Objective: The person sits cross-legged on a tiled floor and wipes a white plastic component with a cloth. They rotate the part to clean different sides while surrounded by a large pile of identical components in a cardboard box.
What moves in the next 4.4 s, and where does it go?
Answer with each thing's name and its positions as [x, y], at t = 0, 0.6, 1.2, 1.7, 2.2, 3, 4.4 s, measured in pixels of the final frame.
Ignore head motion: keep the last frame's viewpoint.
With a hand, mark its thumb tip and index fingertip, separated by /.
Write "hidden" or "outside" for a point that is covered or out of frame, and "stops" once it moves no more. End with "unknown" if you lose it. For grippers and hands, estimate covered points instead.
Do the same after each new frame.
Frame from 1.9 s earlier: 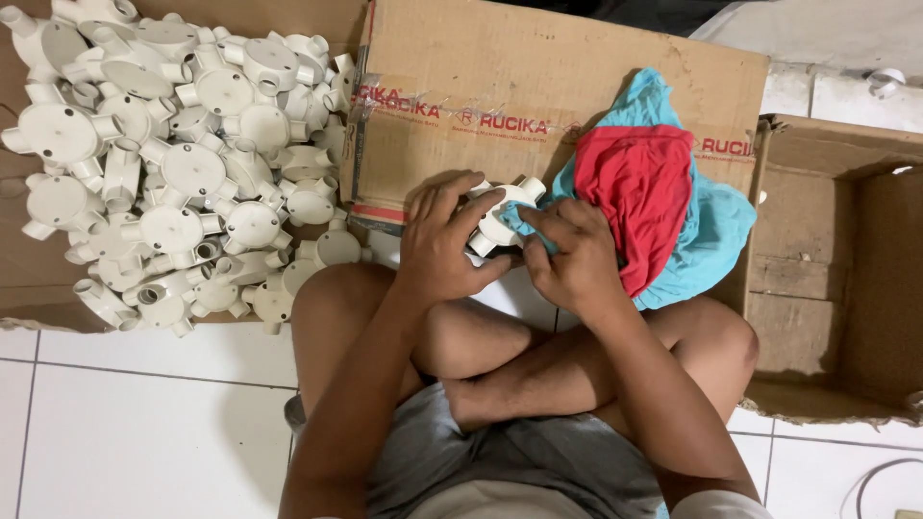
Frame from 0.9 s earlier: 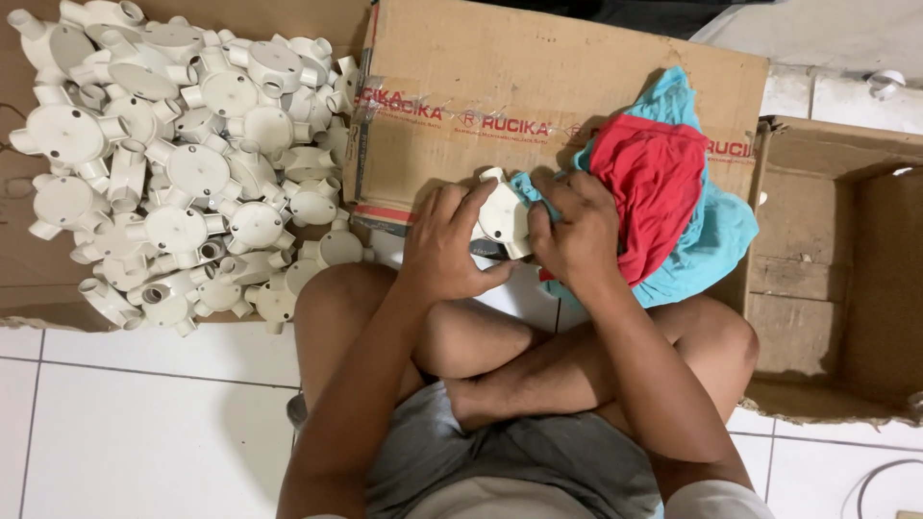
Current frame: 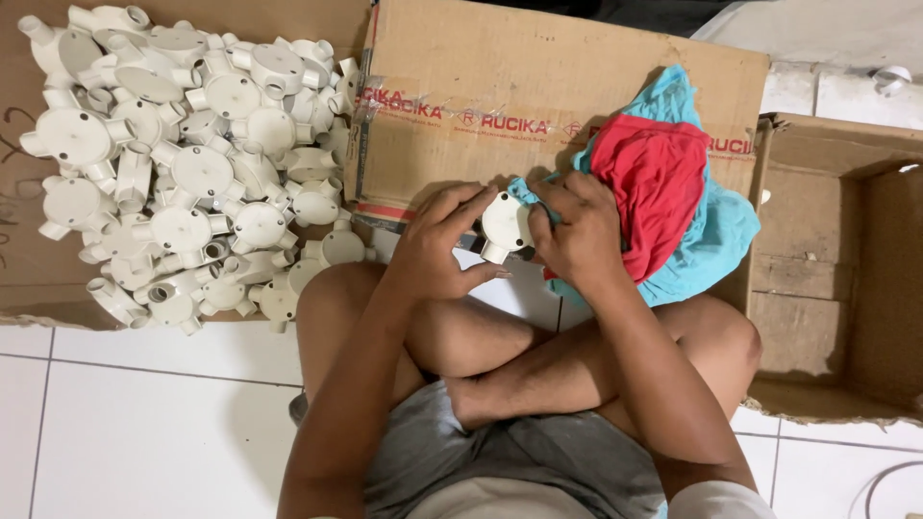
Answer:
white plastic four-way junction box: [506, 221] [507, 217] [507, 209] [511, 209] [510, 216] [511, 209] [517, 204]
left hand: [507, 268]/[497, 189] [526, 264]/[494, 190] [520, 247]/[500, 169] [522, 247]/[497, 168] [516, 248]/[496, 182] [524, 232]/[502, 175] [512, 241]/[500, 178]
right hand: [541, 203]/[533, 189] [525, 242]/[514, 228] [539, 206]/[524, 190] [543, 211]/[525, 197] [539, 217]/[520, 205] [536, 210]/[522, 201] [549, 240]/[537, 236]

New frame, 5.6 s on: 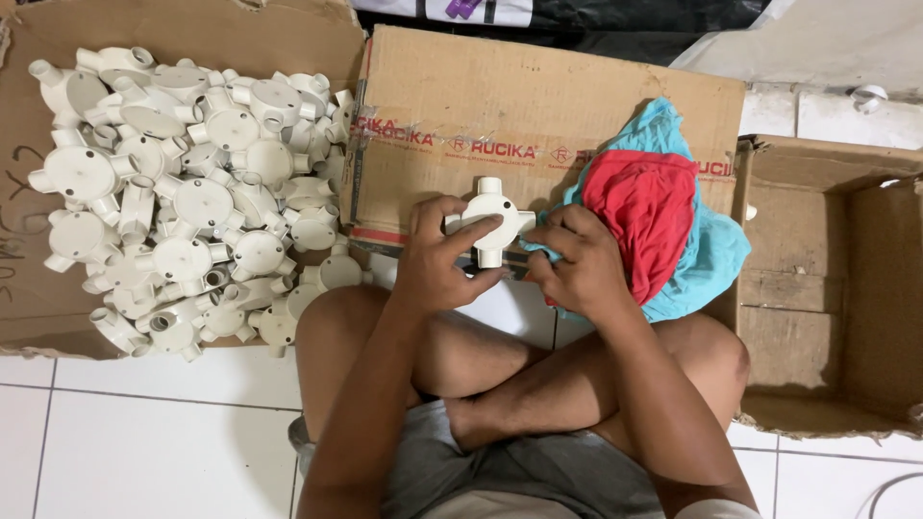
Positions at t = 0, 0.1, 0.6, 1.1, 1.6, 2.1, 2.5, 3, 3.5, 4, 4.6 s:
left hand: [505, 262]/[500, 217] [512, 265]/[504, 216] [511, 262]/[503, 217] [511, 260]/[498, 213] [514, 264]/[501, 217] [513, 266]/[500, 217] [513, 261]/[495, 215] [513, 259]/[494, 220] [498, 247]/[488, 226] [493, 246]/[489, 226] [503, 242]/[492, 241]
right hand: [539, 242]/[527, 237] [538, 243]/[528, 236] [529, 251]/[518, 249] [528, 253]/[517, 244] [535, 250]/[525, 244] [546, 246]/[533, 239] [537, 270]/[521, 271] [525, 268]/[509, 257] [526, 261]/[508, 256] [527, 257]/[512, 254] [528, 252]/[517, 244]

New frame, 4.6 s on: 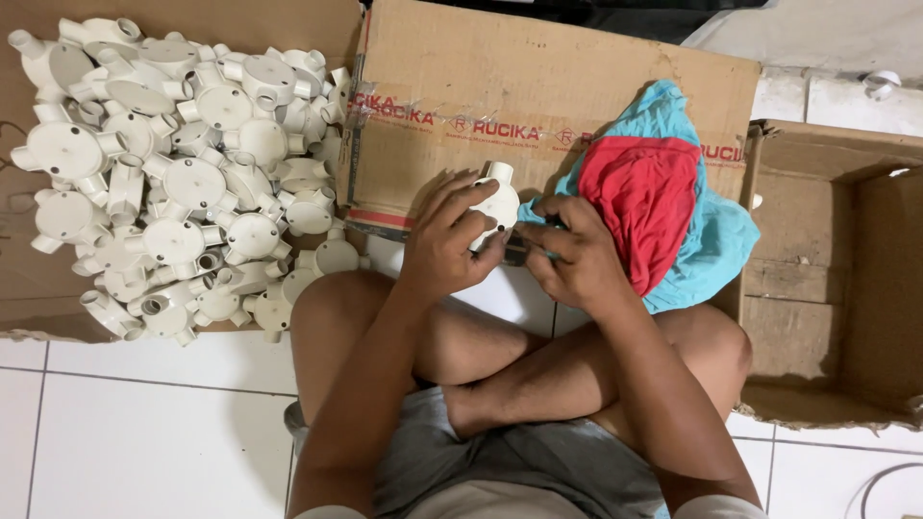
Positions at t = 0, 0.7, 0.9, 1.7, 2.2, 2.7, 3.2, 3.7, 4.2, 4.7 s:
left hand: [505, 228]/[493, 227] [505, 247]/[498, 224] [503, 250]/[496, 226] [507, 252]/[499, 225] [506, 253]/[497, 219] [512, 253]/[497, 212] [513, 257]/[498, 210] [504, 250]/[497, 212] stops
right hand: [530, 238]/[518, 229] [525, 226]/[520, 224] [527, 234]/[522, 233] [529, 236]/[522, 229] [526, 222]/[525, 205] [540, 231]/[531, 219] [536, 226]/[527, 218] [529, 253]/[522, 253] [527, 241]/[518, 238] [523, 244]/[511, 238]

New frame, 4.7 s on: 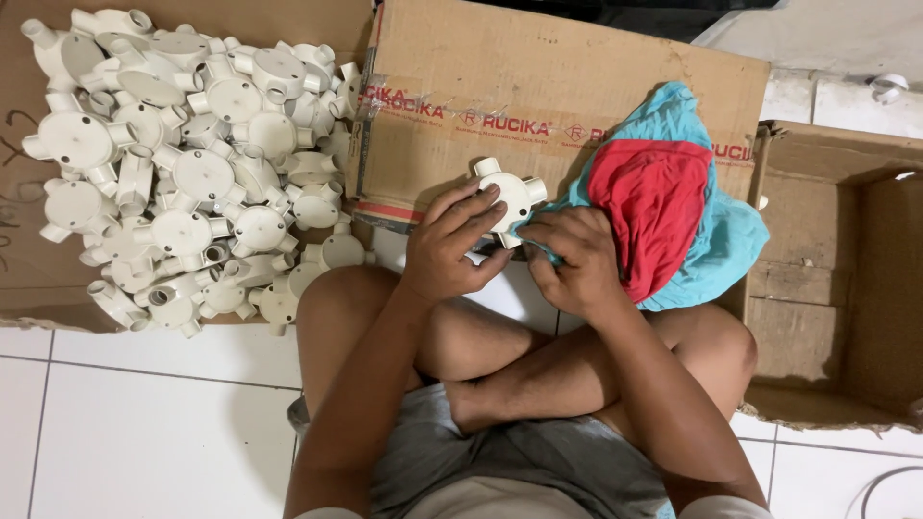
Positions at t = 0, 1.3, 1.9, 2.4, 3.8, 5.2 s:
right hand: [531, 240]/[519, 234] [537, 238]/[523, 231] [540, 233]/[526, 228] [530, 240]/[520, 240] [535, 237]/[528, 236] [535, 227]/[528, 217]

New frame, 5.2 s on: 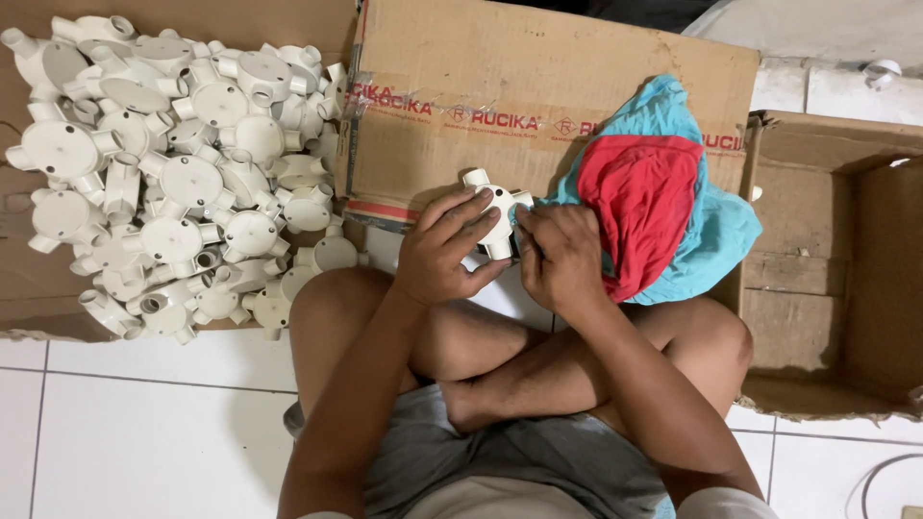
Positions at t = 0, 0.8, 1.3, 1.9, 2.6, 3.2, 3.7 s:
left hand: [513, 255]/[499, 212] [518, 259]/[497, 212] [516, 259]/[496, 216] [516, 259]/[497, 211] [515, 258]/[499, 211] [507, 240]/[498, 207] [499, 234]/[496, 207]
right hand: [526, 226]/[518, 216] [530, 234]/[519, 220] [541, 224]/[522, 215] [533, 254]/[523, 251] [531, 240]/[516, 232] [513, 255]/[499, 255] [518, 249]/[505, 241]

